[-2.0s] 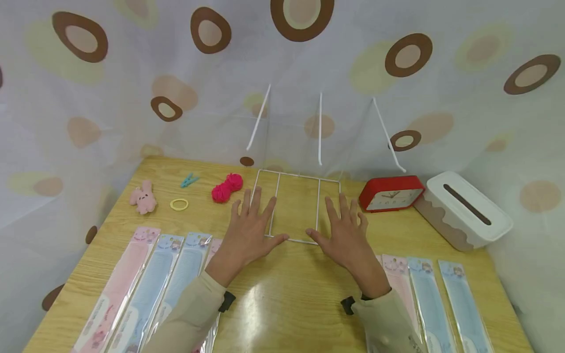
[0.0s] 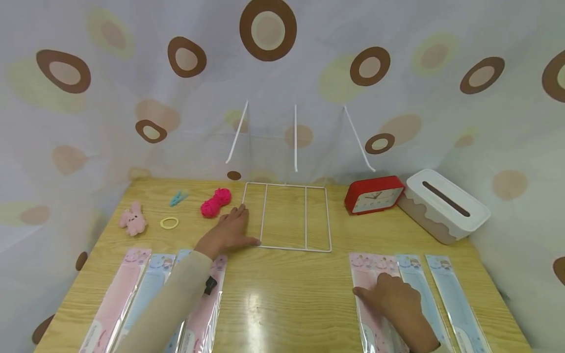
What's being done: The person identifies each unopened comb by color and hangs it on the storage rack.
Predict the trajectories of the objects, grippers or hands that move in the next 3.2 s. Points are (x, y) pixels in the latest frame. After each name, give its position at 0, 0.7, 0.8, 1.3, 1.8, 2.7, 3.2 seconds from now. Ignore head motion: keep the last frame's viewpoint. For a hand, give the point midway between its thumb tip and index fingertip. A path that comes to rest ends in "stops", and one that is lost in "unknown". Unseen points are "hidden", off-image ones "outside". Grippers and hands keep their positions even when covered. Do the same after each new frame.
pink comb in plastic sleeve: (369, 311) (363, 308) (363, 309) (359, 303) (359, 263) (354, 205) (338, 163)
right hand: (368, 288) (363, 288) (362, 288) (360, 284) (369, 246) (366, 193) (352, 158)

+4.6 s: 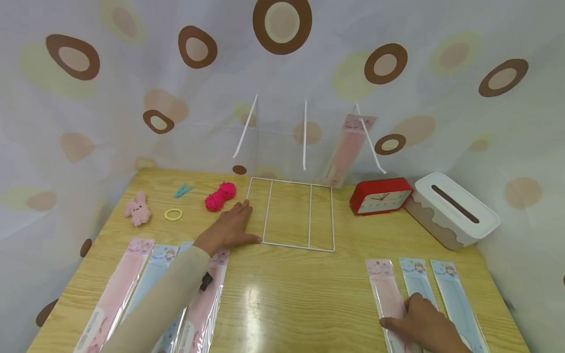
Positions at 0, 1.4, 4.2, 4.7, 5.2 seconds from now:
pink comb in plastic sleeve: (390, 309) (372, 232) (349, 166) stops
blue comb in plastic sleeve: (418, 284) (418, 284) hidden hidden (354, 281)
right hand: (396, 311) (381, 233) unknown

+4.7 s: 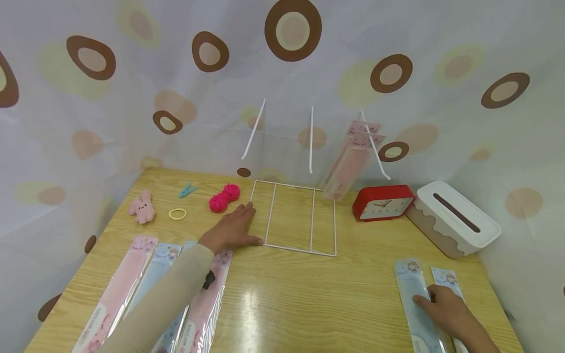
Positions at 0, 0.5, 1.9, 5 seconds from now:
blue comb in plastic sleeve: hidden (361, 279) (298, 171) (291, 149)
blue comb in plastic sleeve: (448, 282) (448, 282) (448, 282) (446, 304)

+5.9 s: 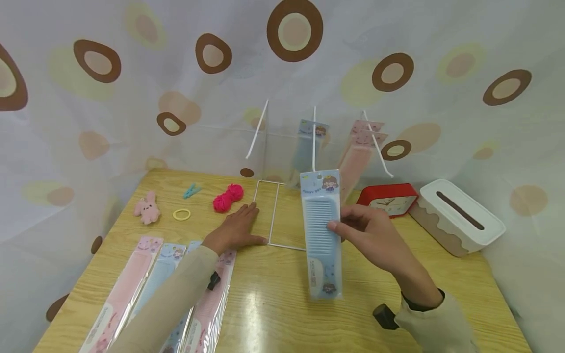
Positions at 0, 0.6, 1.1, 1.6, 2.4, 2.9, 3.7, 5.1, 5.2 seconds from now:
blue comb in plastic sleeve: (322, 234) (311, 221) (306, 185) (307, 168) stops
pink comb in plastic sleeve: (210, 306) (210, 306) (210, 306) (210, 306) (210, 306) (210, 306) (209, 305) (231, 298) (245, 283)
right hand: (335, 223) (323, 212) (318, 173) (318, 176) (331, 234) stops

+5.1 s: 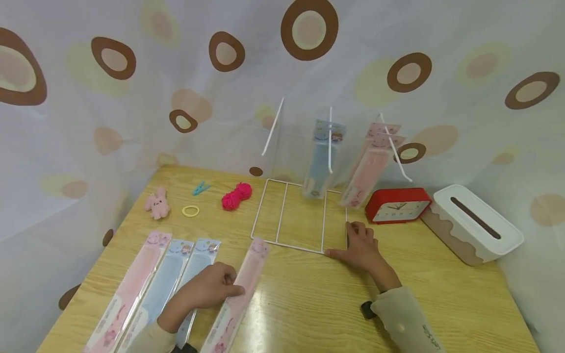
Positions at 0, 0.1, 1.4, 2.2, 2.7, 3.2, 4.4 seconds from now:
pink comb in plastic sleeve: (237, 297) (251, 283) (264, 196) (276, 154) (275, 144) stops
blue comb in plastic sleeve: (196, 273) (196, 273) (196, 273) (196, 273) (196, 273) hidden (217, 303)
left hand: (247, 284) (252, 274) (267, 196) (278, 160) (258, 187) unknown

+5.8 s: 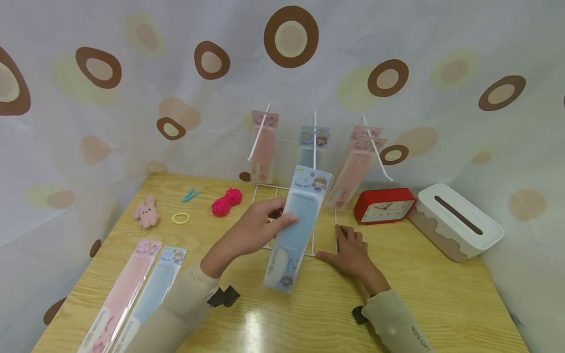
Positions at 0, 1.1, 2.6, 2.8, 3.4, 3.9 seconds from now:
blue comb in plastic sleeve: (298, 228) (304, 175) stops
blue comb in plastic sleeve: (151, 298) (151, 298) (154, 295) (154, 296) (157, 305) (180, 307)
left hand: (304, 215) (302, 183) (163, 297) (163, 301) (168, 309) (193, 300)

